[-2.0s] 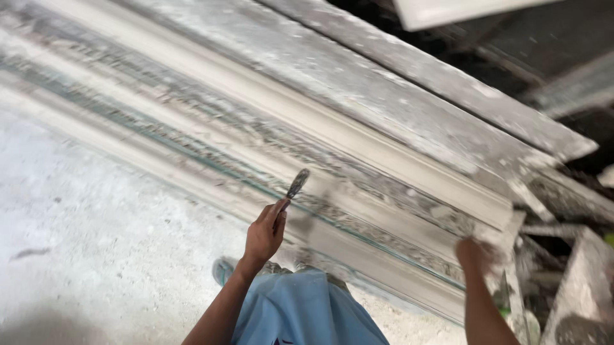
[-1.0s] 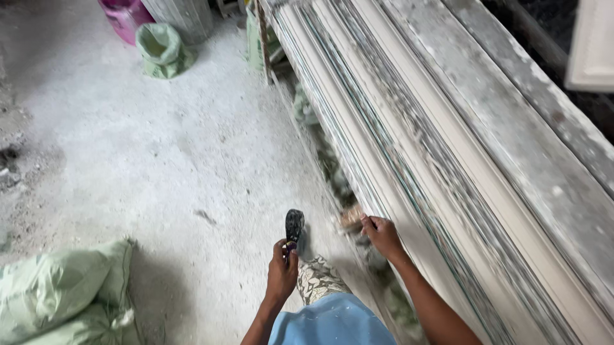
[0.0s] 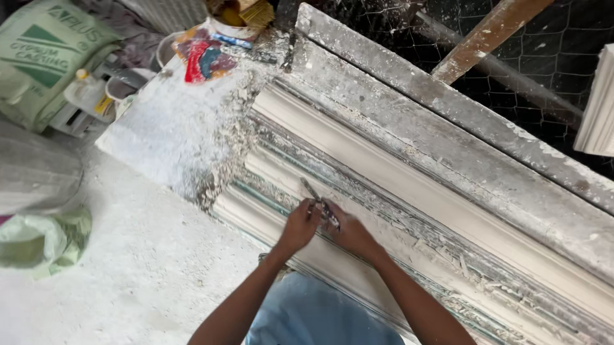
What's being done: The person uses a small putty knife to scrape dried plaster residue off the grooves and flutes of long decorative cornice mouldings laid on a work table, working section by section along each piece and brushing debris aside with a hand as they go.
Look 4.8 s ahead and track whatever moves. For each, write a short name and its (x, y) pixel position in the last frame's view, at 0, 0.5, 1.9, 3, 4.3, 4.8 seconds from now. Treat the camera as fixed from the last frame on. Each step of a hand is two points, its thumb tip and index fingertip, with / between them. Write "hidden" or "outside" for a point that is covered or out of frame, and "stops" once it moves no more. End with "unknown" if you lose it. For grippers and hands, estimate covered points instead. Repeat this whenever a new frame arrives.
small putty knife with purple handle: (319, 201) (314, 167) (284, 141) (306, 147) (344, 181) (444, 247)
left hand: (318, 207)/(314, 205) (308, 171)/(309, 164) (275, 152)/(278, 146) (305, 149)/(311, 151) (329, 176)/(344, 177) (433, 238)/(432, 237)
right hand: (326, 225)/(327, 200) (322, 180)/(322, 168) (325, 205)/(331, 184) (425, 254)/(435, 248) (421, 253)/(431, 247) (416, 251)/(430, 244)

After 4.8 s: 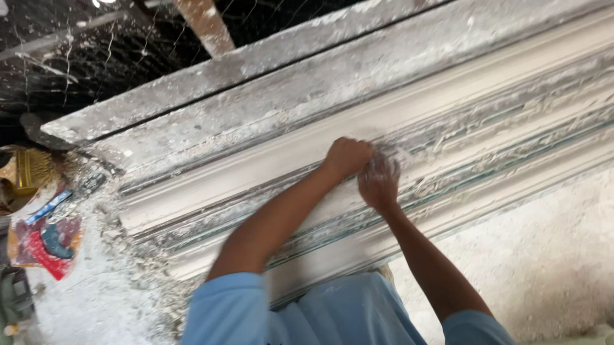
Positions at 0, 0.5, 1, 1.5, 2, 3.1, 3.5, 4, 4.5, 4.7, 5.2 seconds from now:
small putty knife with purple handle: (374, 151) (310, 174) (295, 165) (353, 139) (360, 140) (466, 117) (375, 150) (460, 105) (464, 96) (479, 92) (526, 75)
left hand: (360, 154)/(360, 152) (296, 181)/(312, 168) (293, 170)/(291, 162) (346, 145)/(341, 145) (354, 146)/(356, 140) (458, 118)/(458, 115) (354, 156)/(382, 144) (461, 112)/(461, 107) (457, 102)/(457, 96) (469, 101)/(471, 92) (522, 78)/(513, 78)
right hand: (362, 173)/(366, 156) (455, 134)/(457, 121) (451, 132)/(451, 121) (454, 128)/(454, 115) (455, 132)/(458, 116) (456, 135)/(461, 122) (452, 138)/(458, 126) (535, 103)/(534, 94) (562, 82)/(562, 72) (568, 78)/(571, 68) (561, 83)/(568, 72)

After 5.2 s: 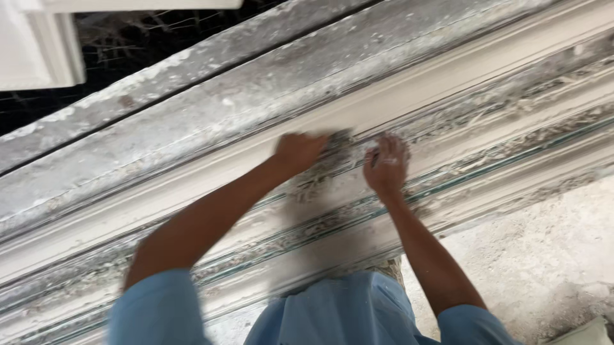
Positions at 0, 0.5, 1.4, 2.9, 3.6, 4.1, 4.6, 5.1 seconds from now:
small putty knife with purple handle: (330, 141) (267, 175) (312, 162) (445, 109) (489, 88) (479, 82) (519, 70) (572, 51)
left hand: (321, 147)/(321, 143) (250, 190)/(267, 174) (303, 176)/(320, 158) (426, 121)/(445, 108) (467, 102)/(481, 87) (467, 94)/(463, 84) (511, 82)/(507, 70) (565, 62)/(565, 47)
right hand: (372, 149)/(380, 136) (436, 124)/(441, 107) (456, 121)/(456, 107) (483, 116)/(488, 100) (592, 58)/(591, 39) (583, 60)/(585, 38) outside outside

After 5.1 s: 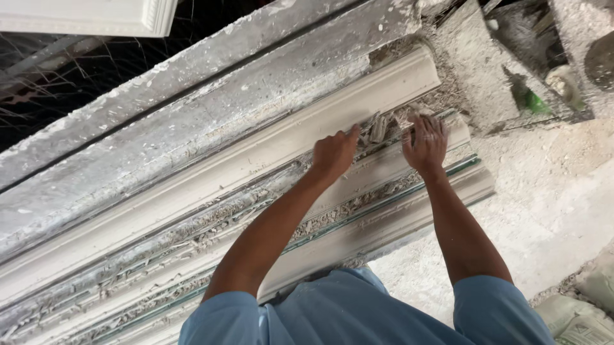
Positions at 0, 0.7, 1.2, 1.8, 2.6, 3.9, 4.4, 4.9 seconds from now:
small putty knife with purple handle: (359, 132) (330, 158) (359, 146) (372, 137) (396, 117) (182, 338) outside outside
left hand: (352, 144)/(355, 128) (325, 171)/(334, 150) (359, 170)/(363, 148) (358, 158)/(367, 141) (388, 134)/(394, 125) outside/(180, 342) outside outside
right hand: (405, 122)/(410, 108) (419, 111)/(430, 97) (431, 85)/(436, 73) (433, 64)/(429, 60) (444, 68)/(435, 68) (210, 271)/(228, 268) outside/(160, 344) outside

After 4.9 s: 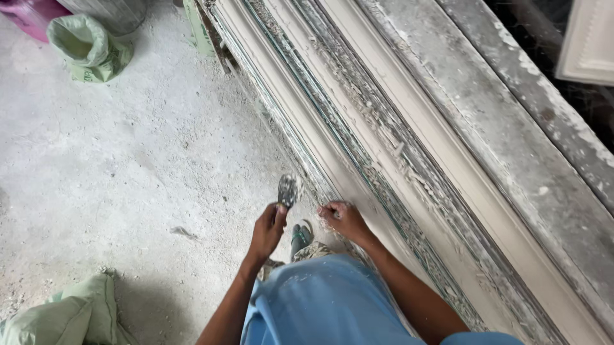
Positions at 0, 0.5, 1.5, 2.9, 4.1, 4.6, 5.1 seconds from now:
small putty knife with purple handle: (285, 201) (271, 139) (262, 102) (238, 71) (230, 36) (242, 83) (244, 78)
left hand: (282, 209)/(285, 213) (273, 140)/(272, 142) (253, 107)/(256, 103) (241, 86)/(244, 79) (220, 45)/(224, 50) (233, 84)/(243, 74) (235, 71)/(240, 62)
right hand: (321, 211)/(323, 211) (279, 166)/(293, 144) (262, 112)/(267, 110) (242, 84)/(246, 74) (234, 119)/(254, 118) (239, 95)/(253, 90) (231, 72)/(240, 64)

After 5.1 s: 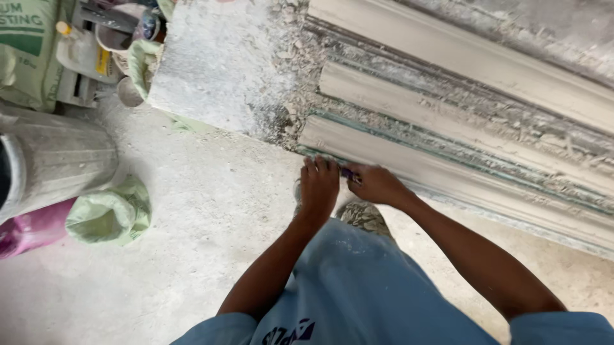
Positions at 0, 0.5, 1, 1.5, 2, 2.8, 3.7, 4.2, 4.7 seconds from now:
small putty knife with purple handle: (342, 172) (326, 167) (353, 163) (357, 164) (378, 172) (441, 192) (456, 196) (452, 194) (466, 202)
left hand: (317, 167)/(314, 154) (333, 189)/(335, 186) (331, 165)/(350, 161) (339, 162)/(354, 162) (358, 170)/(373, 167) (416, 186)/(433, 188) (438, 192)/(447, 189) (438, 194)/(444, 189) (455, 202)/(461, 199)
right hand: (334, 180)/(326, 161) (329, 224)/(334, 187) (456, 214)/(490, 223) (471, 207)/(511, 222) (470, 208)/(509, 220) (471, 209)/(507, 220) (463, 210)/(494, 215) (516, 226)/(548, 234) (516, 228)/(550, 237)

